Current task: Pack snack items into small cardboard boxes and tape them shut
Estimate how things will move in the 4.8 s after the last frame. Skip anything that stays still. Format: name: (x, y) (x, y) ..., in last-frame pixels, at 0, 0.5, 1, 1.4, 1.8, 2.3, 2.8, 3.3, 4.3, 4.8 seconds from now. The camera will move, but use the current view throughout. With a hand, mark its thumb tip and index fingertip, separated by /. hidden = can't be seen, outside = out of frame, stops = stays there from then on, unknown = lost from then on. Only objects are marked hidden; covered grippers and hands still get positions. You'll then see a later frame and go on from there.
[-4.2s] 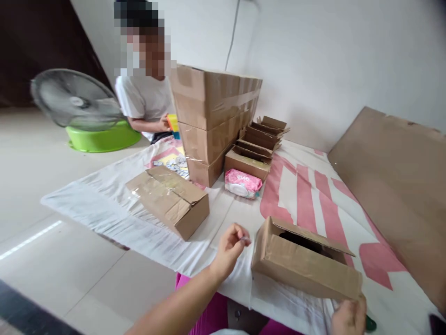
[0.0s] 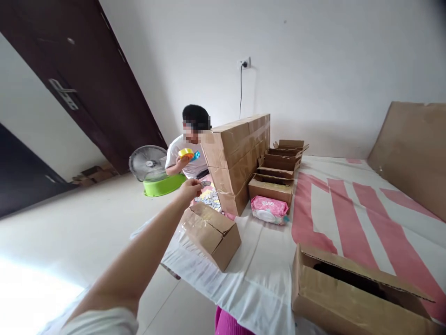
small cardboard box with notched flaps: (355, 296) (355, 296) (354, 302) (351, 311) (346, 299) (350, 296) (358, 312) (359, 307) (271, 225) (272, 225)
white Super Meal snack pouch: hidden hidden hidden (358, 309) (358, 309) (358, 309) (350, 314) (346, 307) outside (411, 195)

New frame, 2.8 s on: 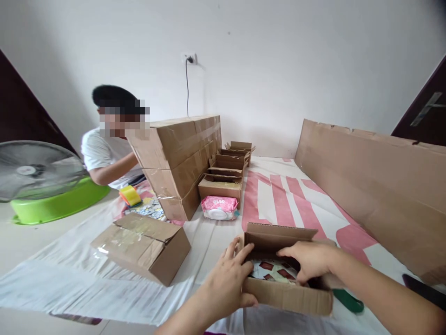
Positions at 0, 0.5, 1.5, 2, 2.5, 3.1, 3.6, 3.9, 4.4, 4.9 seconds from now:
small cardboard box with notched flaps: (284, 270) (284, 266) (219, 221) (220, 221) (220, 221) (220, 221) (220, 221) (222, 217) stops
white Super Meal snack pouch: (275, 271) (274, 268) (324, 209) (303, 179) (298, 251) (225, 257) stops
left hand: (257, 312)/(252, 275) (260, 301)/(258, 269) (202, 248)/(216, 222) (291, 192)/(284, 182) (271, 263)/(274, 241) (213, 274)/(199, 259) (206, 258)/(205, 242) (194, 214)/(199, 203) (199, 215)/(203, 210) (200, 215)/(204, 208)
right hand: (302, 284)/(276, 258) (297, 279)/(275, 257) (346, 208)/(338, 211) (320, 173)/(317, 178) (303, 251)/(293, 237) (251, 266)/(248, 255) (251, 265)/(248, 253) (252, 267)/(249, 255) (250, 269)/(249, 256) (250, 263)/(251, 250)

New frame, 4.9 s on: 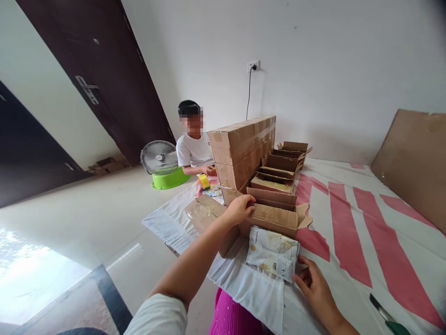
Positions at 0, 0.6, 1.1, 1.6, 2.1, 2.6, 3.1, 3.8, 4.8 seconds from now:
small cardboard box with notched flaps: (272, 216) (271, 217) (271, 215) (278, 216) (279, 217) (288, 222) (291, 221) (293, 232) (284, 247)
left hand: (252, 208)/(256, 203) (252, 207)/(258, 202) (252, 207)/(259, 203) (259, 210)/(266, 208) (260, 212)/(267, 210) (269, 216)/(276, 216) (265, 218)/(272, 218) (285, 210)/(286, 217) (280, 224)/(279, 215)
right hand: (296, 271)/(298, 258) (265, 210)/(260, 212) (265, 210)/(264, 213) (284, 207)/(283, 212) (281, 212)/(280, 214) (304, 217)/(308, 225) (372, 216)/(370, 210) (319, 215)/(310, 213) (293, 218)/(287, 218)

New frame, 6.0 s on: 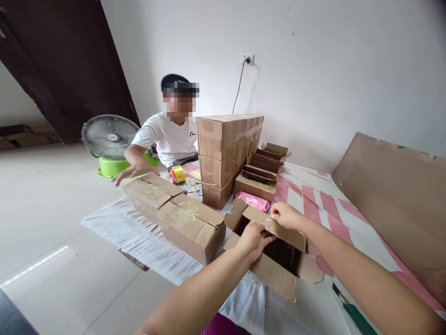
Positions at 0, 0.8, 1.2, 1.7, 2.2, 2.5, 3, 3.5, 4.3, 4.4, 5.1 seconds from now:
small cardboard box with notched flaps: (272, 249) (275, 249) (274, 251) (279, 261) (285, 267) (284, 261) (283, 261) (281, 261) (262, 223) (262, 223) (258, 218)
white Super Meal snack pouch: (259, 259) (259, 259) (259, 259) (259, 259) (259, 259) (259, 259) (259, 259) (259, 259) (261, 313) (250, 312) (257, 243)
left hand: (269, 225)/(267, 216) (271, 228)/(271, 218) (266, 219)/(274, 221) (272, 225)/(280, 228) (280, 229)/(288, 231) (283, 226)/(287, 227) (275, 226)/(279, 226) (274, 226)/(278, 227) (249, 312)/(262, 296) outside/(248, 316) (259, 266)/(261, 248)
right hand: (274, 216)/(272, 219) (284, 214)/(279, 209) (280, 218)/(277, 222) (288, 245)/(286, 251) (305, 259)/(300, 264) (293, 248)/(288, 236) (310, 234)/(306, 239) (331, 225)/(330, 229) (291, 297)/(289, 275) (291, 321)/(284, 288) (274, 249)/(273, 251)

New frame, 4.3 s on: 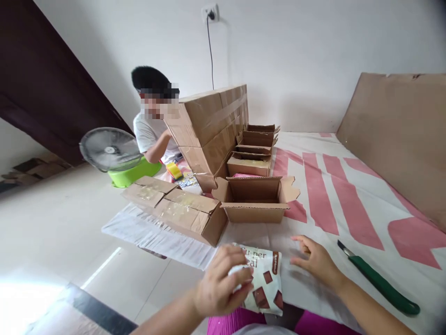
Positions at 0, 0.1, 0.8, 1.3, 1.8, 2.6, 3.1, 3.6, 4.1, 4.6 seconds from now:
small cardboard box with notched flaps: (255, 200) (255, 200) (254, 195) (250, 187) (252, 175) (253, 171) (257, 171) (258, 169) (264, 170) (263, 172)
white Super Meal snack pouch: (259, 279) (256, 277) (257, 218) (251, 210) (254, 194) (255, 187) (259, 186) (256, 185) stops
small open cardboard box with tape: (249, 163) (249, 163) (249, 163) (249, 163) (249, 163) (249, 163) (249, 163) (249, 163) (252, 146) hidden
left hand: (245, 281)/(253, 267) (241, 308)/(251, 282) (261, 238)/(261, 222) (254, 223)/(253, 207) (256, 207)/(254, 193) (245, 186)/(236, 184) (232, 164)/(235, 164) (249, 192)/(244, 189) (255, 192)/(244, 189) (260, 191)/(245, 188)
right hand: (294, 259)/(292, 240) (296, 278)/(287, 253) (274, 221)/(274, 223) (272, 229)/(271, 221) (271, 227)/(272, 227) stops

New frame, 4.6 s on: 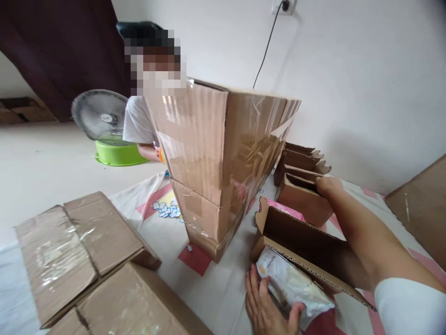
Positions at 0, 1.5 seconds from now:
white Super Meal snack pouch: (293, 287) (286, 224)
left hand: (295, 296)/(266, 278) (303, 270)/(295, 247)

